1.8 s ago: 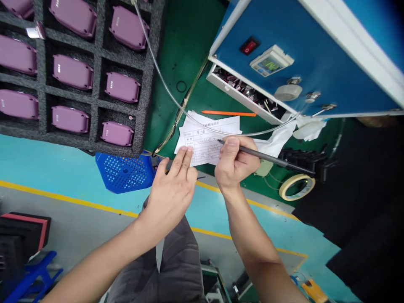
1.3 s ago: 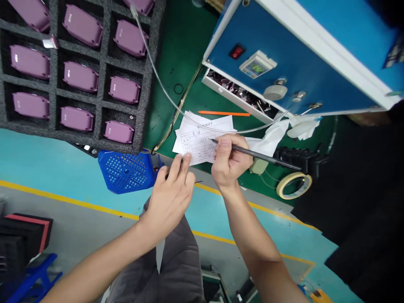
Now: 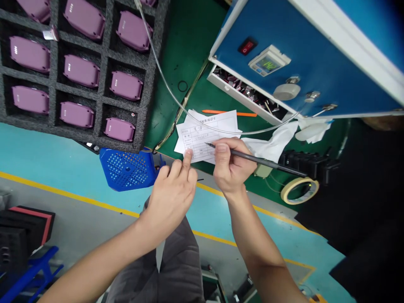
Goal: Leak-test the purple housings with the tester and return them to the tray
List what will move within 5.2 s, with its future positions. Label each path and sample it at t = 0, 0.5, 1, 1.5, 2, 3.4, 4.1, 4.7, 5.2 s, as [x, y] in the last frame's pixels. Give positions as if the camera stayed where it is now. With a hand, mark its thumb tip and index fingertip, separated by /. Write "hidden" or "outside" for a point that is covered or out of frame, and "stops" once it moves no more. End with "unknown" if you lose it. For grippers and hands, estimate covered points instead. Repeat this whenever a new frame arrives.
black pen: [256, 159] [244, 161] [241, 155] [243, 156] stops
right hand: [219, 146]/[213, 147] [210, 147]/[205, 147] [208, 145]/[203, 146] [211, 144]/[205, 146] [215, 142]/[208, 144] [215, 147]/[208, 149] stops

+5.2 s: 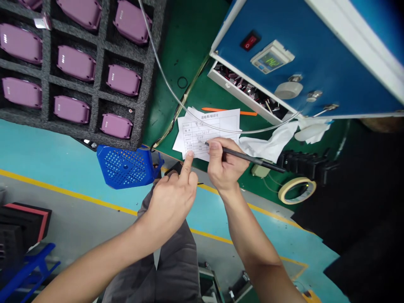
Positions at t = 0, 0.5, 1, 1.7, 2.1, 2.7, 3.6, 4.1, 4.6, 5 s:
black pen: [245, 157] [250, 160] [247, 167] [248, 168] [243, 162] [246, 160] hidden [320, 233] [390, 183] outside
small white paper form: [211, 135] [211, 135] [211, 135] [211, 135] [211, 135] [211, 136] [233, 137] [226, 135] [203, 145] outside
left hand: [187, 184]/[186, 186] [187, 184]/[187, 186] [186, 185]/[186, 187] [186, 184]/[186, 186] [186, 184]/[186, 186] [185, 184]/[186, 186] [208, 202]/[203, 195] [208, 190]/[217, 164] [169, 155]/[187, 145] outside
right hand: [214, 144]/[207, 146] [218, 146]/[209, 147] [218, 149]/[211, 150] [219, 150]/[212, 149] [212, 148]/[206, 149] [216, 146]/[207, 149] [246, 202]/[226, 190] [284, 206]/[244, 195] [286, 163]/[268, 166] outside

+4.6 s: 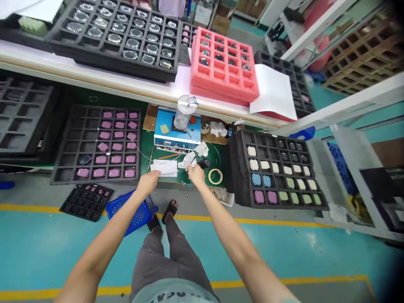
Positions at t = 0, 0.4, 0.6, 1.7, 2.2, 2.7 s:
black pen: [192, 162] [195, 170] hidden hidden hidden hidden
small white paper form: [163, 169] [184, 220] [260, 271] hidden outside outside
left hand: [155, 177]/[161, 173] [175, 232]/[181, 229] [254, 279]/[248, 278] [366, 158]/[359, 157] unknown
right hand: [186, 166]/[188, 170] [208, 242]/[200, 257] [253, 255]/[249, 266] unknown

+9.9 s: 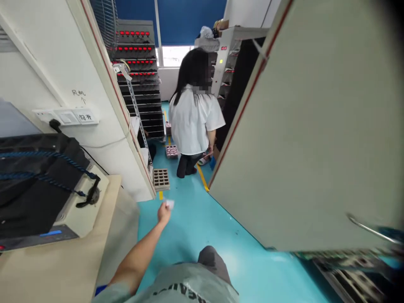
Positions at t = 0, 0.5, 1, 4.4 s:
small white paper form: hidden [171, 169] [158, 138] [148, 121]
blue clipboard with log sheets: hidden [126, 128] [126, 128] [134, 126]

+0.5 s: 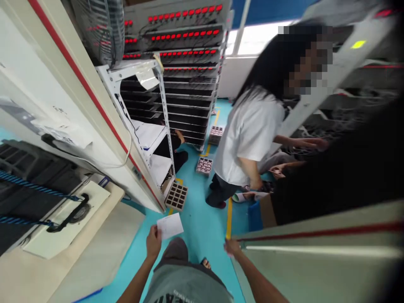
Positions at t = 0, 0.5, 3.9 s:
small white paper form: [170, 226] [176, 164] [177, 131]
blue clipboard with log sheets: [147, 136] [147, 136] [158, 136]
left hand: [161, 228]/[162, 229] [169, 167]/[170, 168] [170, 133]/[173, 133]

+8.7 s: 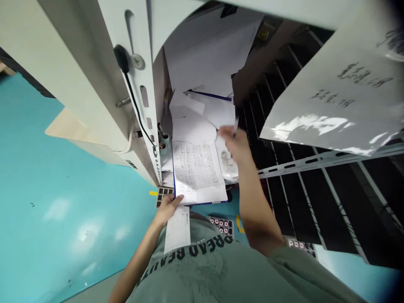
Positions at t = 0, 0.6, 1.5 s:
clear-barrel pen with black grip: [232, 129] [237, 183] [257, 170]
right hand: [218, 153]/[222, 149] [231, 182]/[229, 182] [236, 161]/[238, 155]

